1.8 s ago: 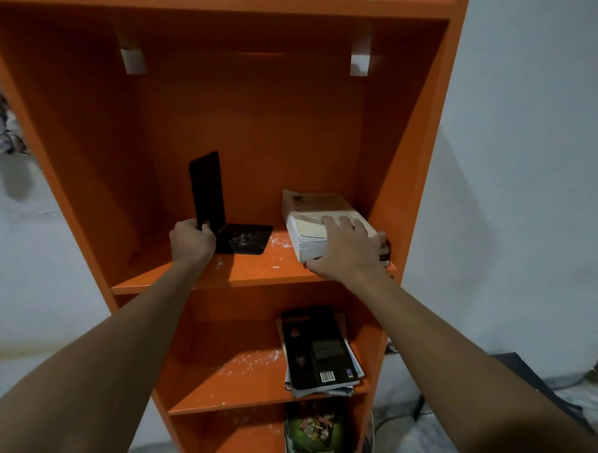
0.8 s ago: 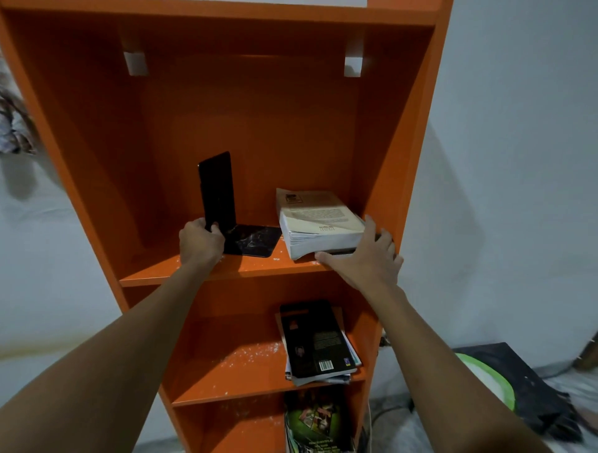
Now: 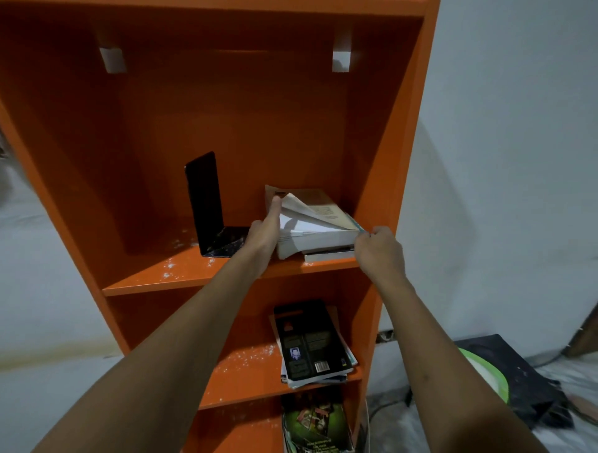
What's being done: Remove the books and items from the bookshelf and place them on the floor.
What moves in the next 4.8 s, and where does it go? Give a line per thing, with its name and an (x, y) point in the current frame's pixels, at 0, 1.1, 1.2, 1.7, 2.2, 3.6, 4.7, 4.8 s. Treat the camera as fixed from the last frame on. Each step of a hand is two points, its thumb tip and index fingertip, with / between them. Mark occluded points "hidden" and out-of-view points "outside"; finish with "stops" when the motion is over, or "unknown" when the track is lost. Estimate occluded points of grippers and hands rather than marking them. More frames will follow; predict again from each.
black L-shaped metal bookend: (211, 217) (211, 217) (211, 217) (212, 217) (215, 218) (168, 206) outside outside
stack of thick paperbacks with a cream top page: (313, 224) (323, 234) (318, 236) (316, 230) (316, 232) (320, 206) outside outside
left hand: (278, 189)/(279, 220) (294, 233)/(286, 240) (264, 221)/(256, 226) (217, 227)/(206, 221) (210, 224)/(211, 228) (155, 212)/(165, 218) outside outside
right hand: (366, 231)/(373, 229) (348, 248)/(391, 223) (317, 271)/(347, 219) (315, 277)/(312, 232) (315, 279)/(322, 234) (336, 174)/(364, 189) outside outside

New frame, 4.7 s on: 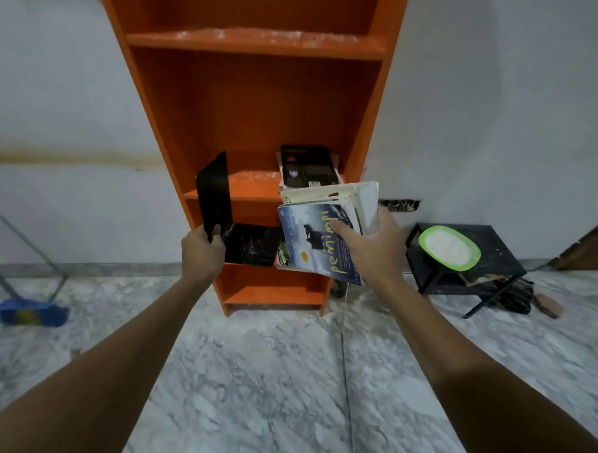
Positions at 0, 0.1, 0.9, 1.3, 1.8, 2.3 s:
black L-shaped metal bookend: (224, 219) (228, 248) (250, 329) (253, 342) stops
stack of thick paperbacks with a cream top page: (325, 232) (315, 262) (292, 324) (291, 341) (293, 345) (292, 346)
left hand: (215, 225)/(220, 237) (221, 253)/(224, 262) (245, 332)/(246, 334) (249, 344)/(251, 346) (247, 352)/(248, 355) (250, 351)/(249, 353)
right hand: (334, 218)/(356, 219) (323, 253)/(342, 249) (288, 332)/(297, 320) (288, 361)/(286, 342) (295, 379)/(291, 358) (286, 376)/(289, 351)

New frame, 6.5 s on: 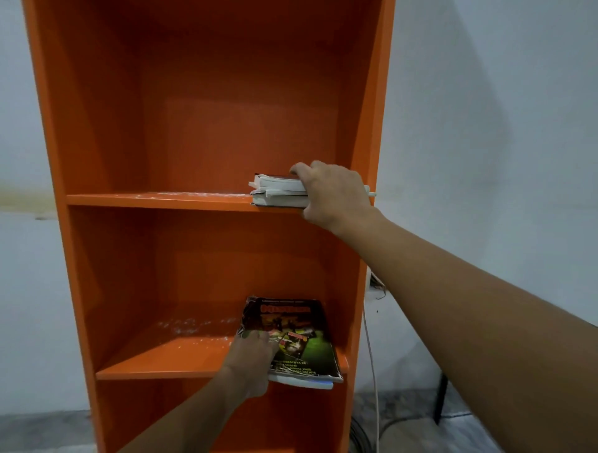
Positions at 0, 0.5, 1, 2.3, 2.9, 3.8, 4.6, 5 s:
stack of thin books with a black cover: (304, 191) (303, 191) (283, 160) outside outside outside outside outside
stack of magazines with a green Misteri cover: (292, 340) (291, 331) (281, 295) outside outside outside outside outside
left hand: (256, 365)/(272, 338) (270, 345)/(282, 331) (252, 289)/(258, 281) outside outside outside outside outside
right hand: (301, 197)/(293, 166) (303, 200)/(296, 176) (308, 182)/(299, 146) outside outside outside outside outside

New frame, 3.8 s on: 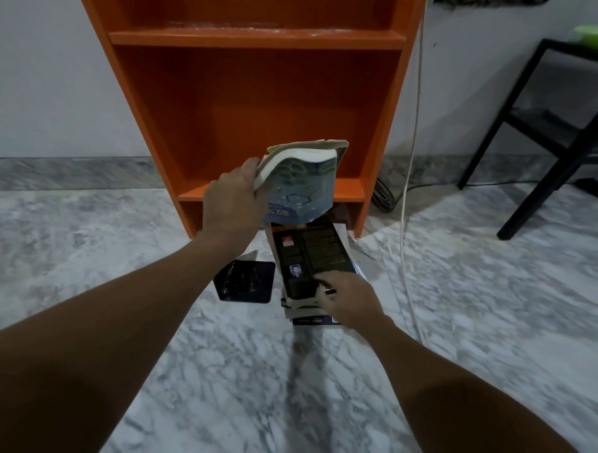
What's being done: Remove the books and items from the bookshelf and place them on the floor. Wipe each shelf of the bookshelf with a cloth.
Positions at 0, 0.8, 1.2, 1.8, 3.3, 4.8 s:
black L-shaped metal bookend: (238, 278) (238, 278) (238, 278) (238, 278) (209, 273) hidden
stack of thin books with a black cover: (313, 262) (282, 320) (282, 320) (282, 320) (282, 320) hidden
stack of magazines with a green Misteri cover: (299, 181) (315, 251) (313, 260) (316, 259) (320, 257) hidden
left hand: (267, 173)/(260, 160) (313, 292)/(323, 263) (291, 267)/(263, 266) (287, 264)/(280, 267) (194, 250)/(184, 255) unknown
right hand: (319, 287)/(313, 273) (348, 260)/(348, 257) (349, 259)/(350, 254) (339, 254)/(349, 252) (289, 270)/(299, 256) unknown

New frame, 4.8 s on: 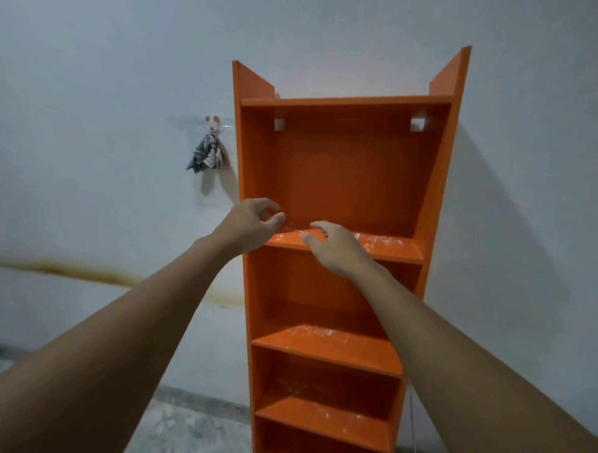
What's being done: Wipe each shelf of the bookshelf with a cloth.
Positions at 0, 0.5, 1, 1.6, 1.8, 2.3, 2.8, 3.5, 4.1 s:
gray and white striped cloth: (206, 154) (206, 154) (204, 151) (200, 136) (193, 154) (200, 185) (238, 194) (311, 216) (298, 225)
left hand: (287, 209)/(281, 204) (186, 152)/(189, 156) (190, 150)/(190, 142) (194, 139)/(196, 143) (182, 132)/(195, 145) (198, 168)/(214, 178) (243, 181)/(246, 182) (253, 194)/(245, 190) (251, 201)/(248, 197)
right hand: (302, 231)/(310, 221) (206, 168)/(208, 160) (205, 144)/(215, 143) (203, 134)/(207, 133) (198, 145)/(202, 142) (209, 180)/(199, 162) (250, 176)/(242, 170) (311, 205)/(317, 199) (291, 216)/(288, 215)

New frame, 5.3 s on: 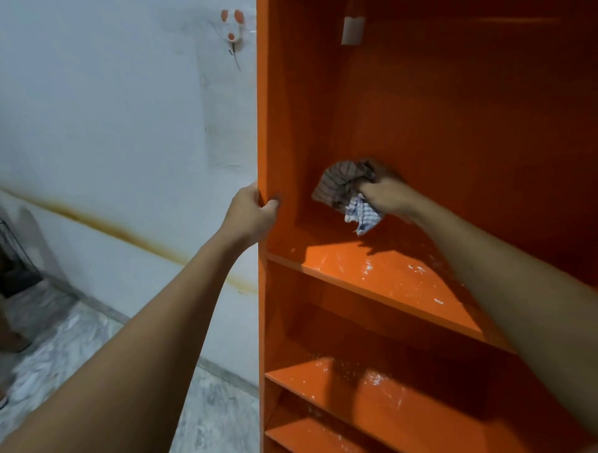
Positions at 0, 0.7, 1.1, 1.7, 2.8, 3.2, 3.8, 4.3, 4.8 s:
gray and white striped cloth: (349, 191) (318, 238) (307, 320) (395, 212) (411, 197) (409, 226) (396, 328) (484, 223) (436, 250)
left hand: (282, 188)/(282, 178) (281, 190)/(280, 179) (281, 191)/(283, 188) (279, 237)/(266, 233) (287, 250)/(272, 259) (295, 258)/(296, 264) (298, 258)/(297, 265) (326, 268)/(329, 277) (327, 269)/(331, 278)
right hand: (357, 184)/(349, 171) (311, 234)/(294, 225) (317, 299)/(289, 293) (399, 202)/(396, 184) (431, 186)/(420, 170) (408, 229)/(397, 224) (415, 314)/(387, 305) (493, 217)/(485, 207) (440, 258)/(434, 253)

